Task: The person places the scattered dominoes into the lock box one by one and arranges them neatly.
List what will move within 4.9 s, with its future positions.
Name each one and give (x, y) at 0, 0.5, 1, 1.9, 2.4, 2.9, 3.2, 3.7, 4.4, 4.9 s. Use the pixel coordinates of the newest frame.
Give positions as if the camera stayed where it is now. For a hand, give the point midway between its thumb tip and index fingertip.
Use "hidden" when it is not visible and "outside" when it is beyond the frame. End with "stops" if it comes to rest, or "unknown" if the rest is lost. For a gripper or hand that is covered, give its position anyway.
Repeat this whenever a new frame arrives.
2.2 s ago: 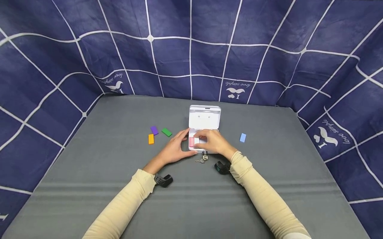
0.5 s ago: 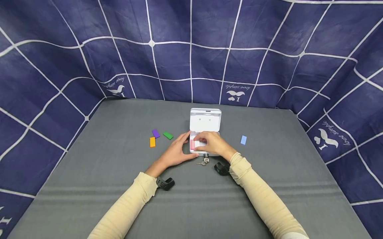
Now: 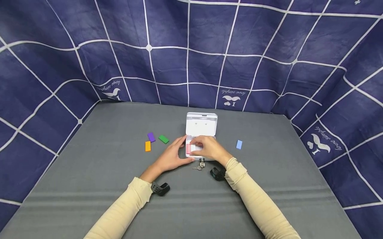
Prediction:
right hand: (188, 150) (189, 149) (190, 145) (196, 143) (199, 143) (201, 144) (202, 143) (205, 141) (208, 141) (212, 139)

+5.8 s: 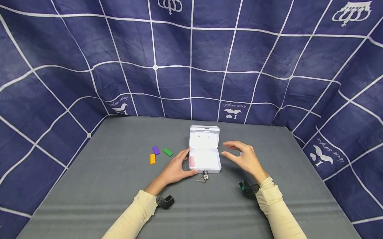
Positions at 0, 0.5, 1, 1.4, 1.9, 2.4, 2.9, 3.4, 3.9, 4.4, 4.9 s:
right hand: (223, 150) (223, 152) (227, 152) (229, 152) (234, 152) stops

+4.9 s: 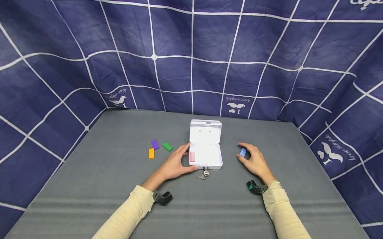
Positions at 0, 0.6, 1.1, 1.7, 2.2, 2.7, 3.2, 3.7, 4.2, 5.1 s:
light blue domino: (243, 152) (242, 151) (241, 150) (242, 149) (241, 147) (239, 146) (235, 145) (233, 144) (230, 143) (219, 145)
right hand: (237, 151) (239, 151) (239, 149) (240, 148) (239, 147) (238, 146) (233, 145) (231, 144) (229, 144) (216, 146)

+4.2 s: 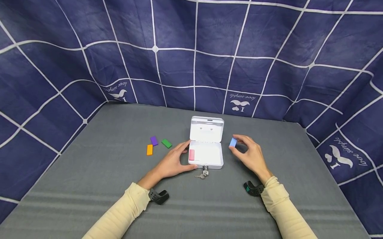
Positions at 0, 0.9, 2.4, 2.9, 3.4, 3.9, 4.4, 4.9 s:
light blue domino: (233, 143) (220, 145) (203, 152) stops
right hand: (231, 143) (218, 145) (199, 153) (198, 157) stops

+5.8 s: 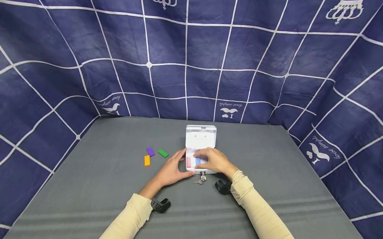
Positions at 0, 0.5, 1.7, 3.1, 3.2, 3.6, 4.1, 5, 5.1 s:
green domino: (163, 153) (163, 153) (163, 153) (166, 152) (167, 152) (168, 151) (170, 151) stops
left hand: (188, 161) (189, 160) (170, 145) (163, 152) (164, 153) (166, 151) (168, 152) stops
right hand: (192, 164) (193, 160) (208, 155) unknown

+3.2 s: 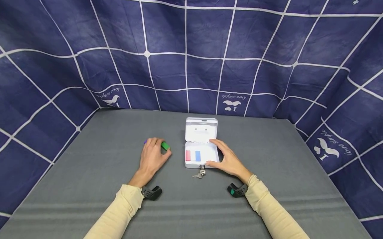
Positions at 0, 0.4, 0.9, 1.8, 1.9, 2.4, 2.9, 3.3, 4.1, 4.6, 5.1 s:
green domino: (165, 146) (167, 145) (169, 145) (171, 143) (171, 144) (173, 140) (179, 141) (189, 143) (202, 146) (206, 150) (209, 153)
left hand: (163, 146) (165, 145) (167, 146) (168, 144) (168, 144) (170, 141) (178, 141) (187, 144) (201, 147) (205, 151) (209, 154)

